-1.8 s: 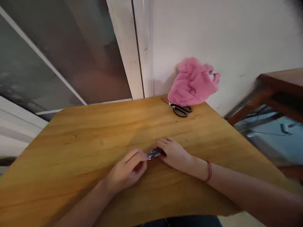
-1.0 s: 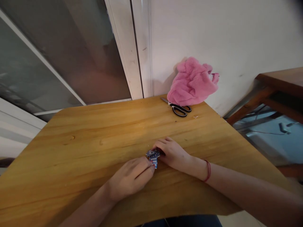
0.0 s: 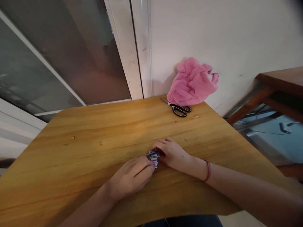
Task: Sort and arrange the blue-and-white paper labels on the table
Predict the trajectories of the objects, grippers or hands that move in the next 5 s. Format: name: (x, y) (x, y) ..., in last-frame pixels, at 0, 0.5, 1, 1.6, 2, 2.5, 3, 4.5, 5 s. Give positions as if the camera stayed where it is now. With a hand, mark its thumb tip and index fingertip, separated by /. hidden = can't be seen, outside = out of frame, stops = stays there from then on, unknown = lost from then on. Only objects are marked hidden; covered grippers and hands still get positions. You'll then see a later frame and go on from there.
bunch of blue-and-white paper labels: (153, 157) (153, 157) (153, 157) (155, 154) (154, 153) (153, 151) (151, 148) (151, 148) (150, 152)
left hand: (151, 168)/(155, 171) (150, 171)/(155, 174) (151, 173)/(156, 175) (148, 159)/(152, 158) (148, 155)/(152, 151) (150, 151)/(147, 142) (149, 151)/(150, 144) (150, 152)/(149, 145) (155, 155)/(150, 147)

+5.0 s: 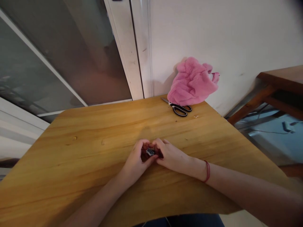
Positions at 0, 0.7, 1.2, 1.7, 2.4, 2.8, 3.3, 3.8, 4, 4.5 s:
bunch of blue-and-white paper labels: (151, 152) (149, 150) (149, 150) (151, 146) (149, 145) (148, 148) (150, 155) (149, 157) stops
left hand: (156, 155)/(151, 147) (152, 153)/(150, 140) (153, 154)/(151, 141) (153, 150)/(155, 140) (151, 149)/(154, 142) (155, 152)/(155, 147) (155, 161)/(157, 158) (155, 164)/(155, 162) (155, 165)/(157, 162) (155, 166)/(158, 162)
right hand: (158, 157)/(152, 148) (153, 158)/(152, 146) (153, 155)/(156, 154) (152, 152)/(153, 148) (156, 154)/(154, 150) (155, 152)/(156, 147) (155, 152)/(151, 149) (156, 158)/(154, 156) (156, 158)/(154, 157) (156, 157)/(153, 159)

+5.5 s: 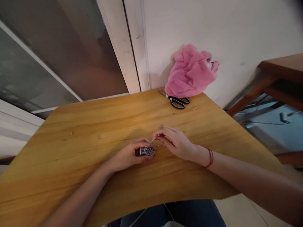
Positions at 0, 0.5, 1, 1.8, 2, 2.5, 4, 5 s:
right hand: (160, 137)/(154, 139) (158, 148)/(151, 148) (154, 151)/(149, 151) (158, 151)/(147, 152) (158, 150)/(148, 149) (157, 150)/(150, 148) (157, 143)/(152, 145) (158, 140)/(153, 142)

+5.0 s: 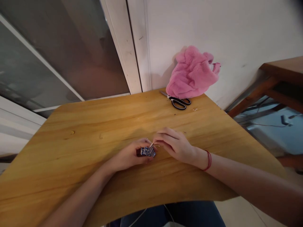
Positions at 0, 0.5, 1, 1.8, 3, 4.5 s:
right hand: (158, 141)/(153, 142) (158, 145)/(154, 146) (159, 146)/(154, 146) (155, 152)/(150, 149) (152, 147)/(150, 146) (157, 149)/(150, 149)

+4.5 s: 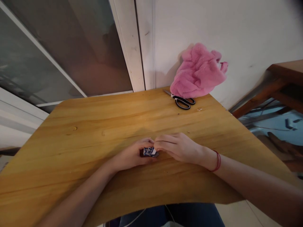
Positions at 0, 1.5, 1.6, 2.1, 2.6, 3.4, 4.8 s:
bunch of blue-and-white paper labels: (151, 152) (151, 152) (151, 152) (149, 151) (149, 151) (150, 150) (153, 141)
left hand: (157, 160)/(161, 154) (157, 160)/(161, 153) (158, 160)/(161, 152) (156, 159)/(158, 154) (156, 159)/(158, 154) (153, 155)/(154, 136) (151, 143)/(149, 144)
right hand: (160, 149)/(153, 148) (159, 148)/(153, 147) (160, 149)/(155, 148) (161, 158)/(155, 156) (159, 156)/(152, 151) (155, 155)/(149, 146) (157, 143)/(156, 139)

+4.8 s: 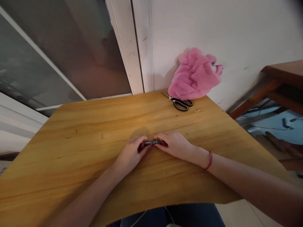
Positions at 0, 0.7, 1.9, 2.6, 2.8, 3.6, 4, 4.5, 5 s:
right hand: (156, 144)/(155, 141) (153, 142)/(154, 141) (156, 138)/(156, 141) (158, 141)/(156, 140) (156, 143)/(154, 137) (156, 146)/(155, 146) (155, 146)/(154, 143) (156, 145)/(153, 140) (153, 139)/(153, 140)

